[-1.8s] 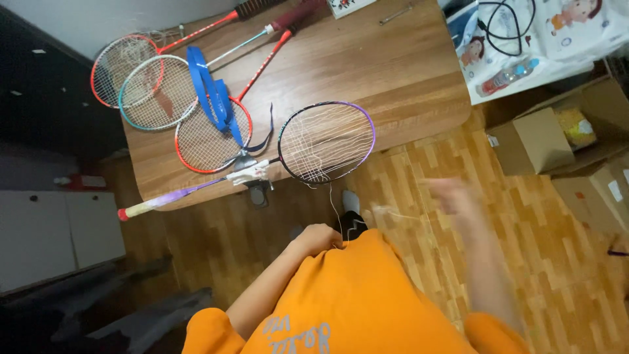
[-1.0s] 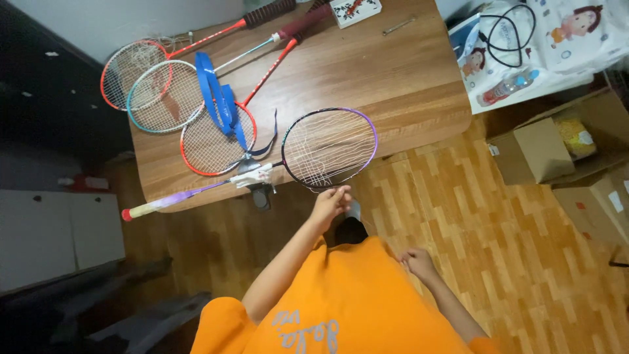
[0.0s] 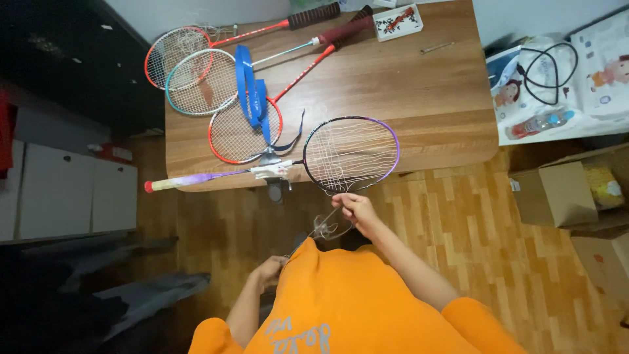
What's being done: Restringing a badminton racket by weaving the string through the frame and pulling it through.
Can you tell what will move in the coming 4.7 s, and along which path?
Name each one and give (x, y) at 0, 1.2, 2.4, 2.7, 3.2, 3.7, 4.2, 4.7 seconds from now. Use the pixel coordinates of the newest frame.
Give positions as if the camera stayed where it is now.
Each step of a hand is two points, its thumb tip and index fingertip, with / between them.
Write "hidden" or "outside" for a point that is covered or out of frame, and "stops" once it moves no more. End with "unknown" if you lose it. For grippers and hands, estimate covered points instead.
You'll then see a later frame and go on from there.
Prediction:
white racket string: (327, 222) (345, 191) (350, 190) (352, 193) (353, 200) (356, 199) (354, 194) (316, 113)
left hand: (287, 264)/(293, 266) (312, 83)/(313, 85) (325, 101)/(323, 103) (324, 99)/(322, 102) (322, 98)/(320, 104) (312, 90)/(314, 95) (319, 90)/(316, 93) (308, 104)/(307, 107)
right hand: (343, 196)/(335, 196) (360, 214)/(353, 220) (357, 206)/(354, 214) (356, 208)/(354, 216) (359, 212)/(358, 219) (369, 217)/(368, 222) (374, 199)/(362, 195) (326, 118)/(323, 113)

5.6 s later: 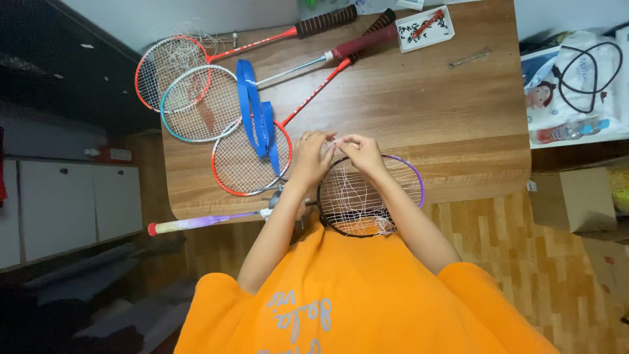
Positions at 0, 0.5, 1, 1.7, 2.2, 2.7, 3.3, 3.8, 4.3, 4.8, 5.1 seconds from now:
white racket string: (334, 144) (333, 143) (334, 144) (333, 143) (332, 143) (330, 147) (328, 144) (324, 142) (315, 144) (313, 147) (311, 134)
left hand: (334, 148)/(335, 135) (333, 146)/(328, 134) (330, 143)/(327, 135) (329, 142)/(326, 135) (330, 146)/(327, 135) (327, 153)/(333, 141) (318, 145)/(320, 147) (314, 142)/(315, 141) (302, 142)/(309, 136) (297, 141)/(306, 133) (305, 136)/(312, 133)
right hand: (340, 141)/(339, 140) (340, 146)/(340, 143) (340, 145)/(338, 142) (335, 147)/(333, 143) (336, 144)/(335, 141) (341, 134)/(344, 146) (339, 135)/(348, 143) (338, 132)/(337, 139) (332, 141)/(331, 142) (325, 137)/(324, 135) (315, 138)/(314, 135)

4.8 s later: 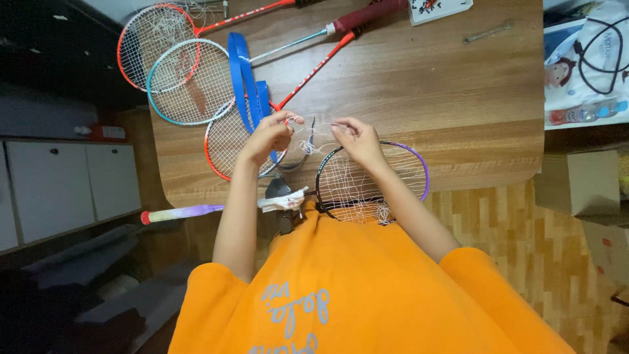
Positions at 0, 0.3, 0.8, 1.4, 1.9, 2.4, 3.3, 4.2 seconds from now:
white racket string: (313, 140) (311, 125) (310, 123) (307, 144) (303, 124) (322, 141) (430, 272) (375, 276)
left hand: (295, 132)/(305, 123) (304, 128)/(311, 123) (292, 110)/(297, 114) (282, 142)/(275, 138) (252, 90)/(255, 93) (297, 141)/(303, 137) (356, 254)/(349, 253) (375, 277)/(379, 278)
right hand: (326, 129)/(325, 125) (314, 130)/(314, 126) (326, 120)/(322, 123) (328, 126)/(324, 125) (335, 130)/(327, 126) (361, 164)/(359, 165) (452, 265)/(452, 273) (369, 254)/(366, 262)

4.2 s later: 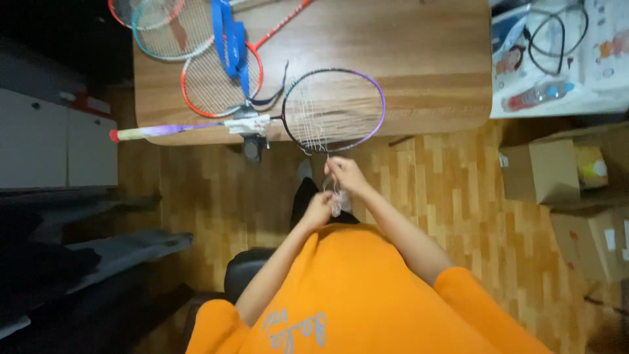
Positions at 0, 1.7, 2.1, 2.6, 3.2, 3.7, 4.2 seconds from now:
white racket string: (335, 195) (445, 93) (305, 35) (301, 36) (314, 40) (309, 33) (305, 28)
left hand: (336, 201)/(340, 203) (296, 139)/(294, 146) (297, 140)/(300, 147) (278, 46)/(287, 51) (306, 42)/(303, 46) (307, 46)/(305, 41) (298, 37)/(299, 36)
right hand: (329, 166)/(326, 176) outside (322, 37)/(323, 36) (317, 41)/(317, 48) (320, 36)/(320, 36) (316, 41)/(315, 43) (311, 36)/(308, 37)

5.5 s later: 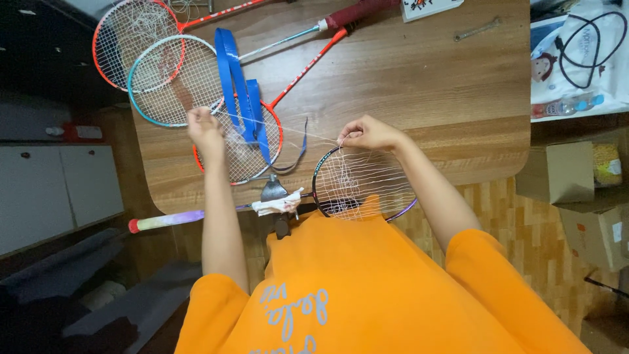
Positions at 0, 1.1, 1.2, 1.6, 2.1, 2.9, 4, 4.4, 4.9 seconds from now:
white racket string: (285, 131) (284, 129) (345, 146) (401, 216) (362, 254) (371, 265) (361, 258) (361, 248) (356, 248)
left hand: (204, 108)/(208, 107) (200, 95)/(206, 92) (224, 106)/(220, 90) (342, 235)/(338, 242) (354, 261)/(344, 249) (389, 303)/(385, 302) (363, 286)/(365, 272) (360, 252)/(368, 258) (348, 245)/(348, 245)
right hand: (343, 145)/(339, 144) (349, 144)/(347, 139) (365, 136)/(358, 132) (438, 213)/(425, 228) (369, 237)/(364, 239) (387, 252)/(374, 250) (371, 283)/(372, 289) (387, 279)/(379, 276) (359, 236)/(356, 235)

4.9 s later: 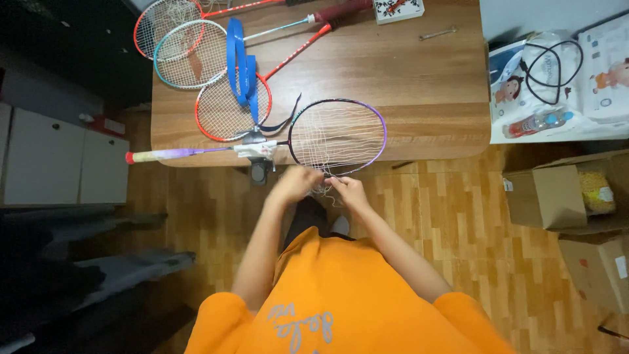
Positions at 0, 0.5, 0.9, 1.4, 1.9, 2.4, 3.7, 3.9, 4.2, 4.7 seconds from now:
white racket string: (326, 187) (317, 139) (303, 76) (276, 25) (291, 99) (313, 118) (311, 93) (324, 174) (337, 186) (357, 218)
left hand: (316, 174)/(319, 180) (325, 99)/(314, 98) (297, 22)/(294, 32) outside (264, 68)/(260, 65) (302, 80)/(319, 74) (305, 56)/(307, 60) (310, 76)/(320, 73) (321, 161)/(321, 167) (343, 185)/(350, 192)
right hand: (331, 179)/(330, 182) (326, 173)/(325, 173) (328, 178)/(339, 185) (336, 182)/(335, 185) (332, 183)/(333, 185) (339, 185)/(333, 182) (336, 190)/(341, 195) (339, 198)/(339, 200) (354, 217)/(353, 218) (394, 252)/(394, 256)

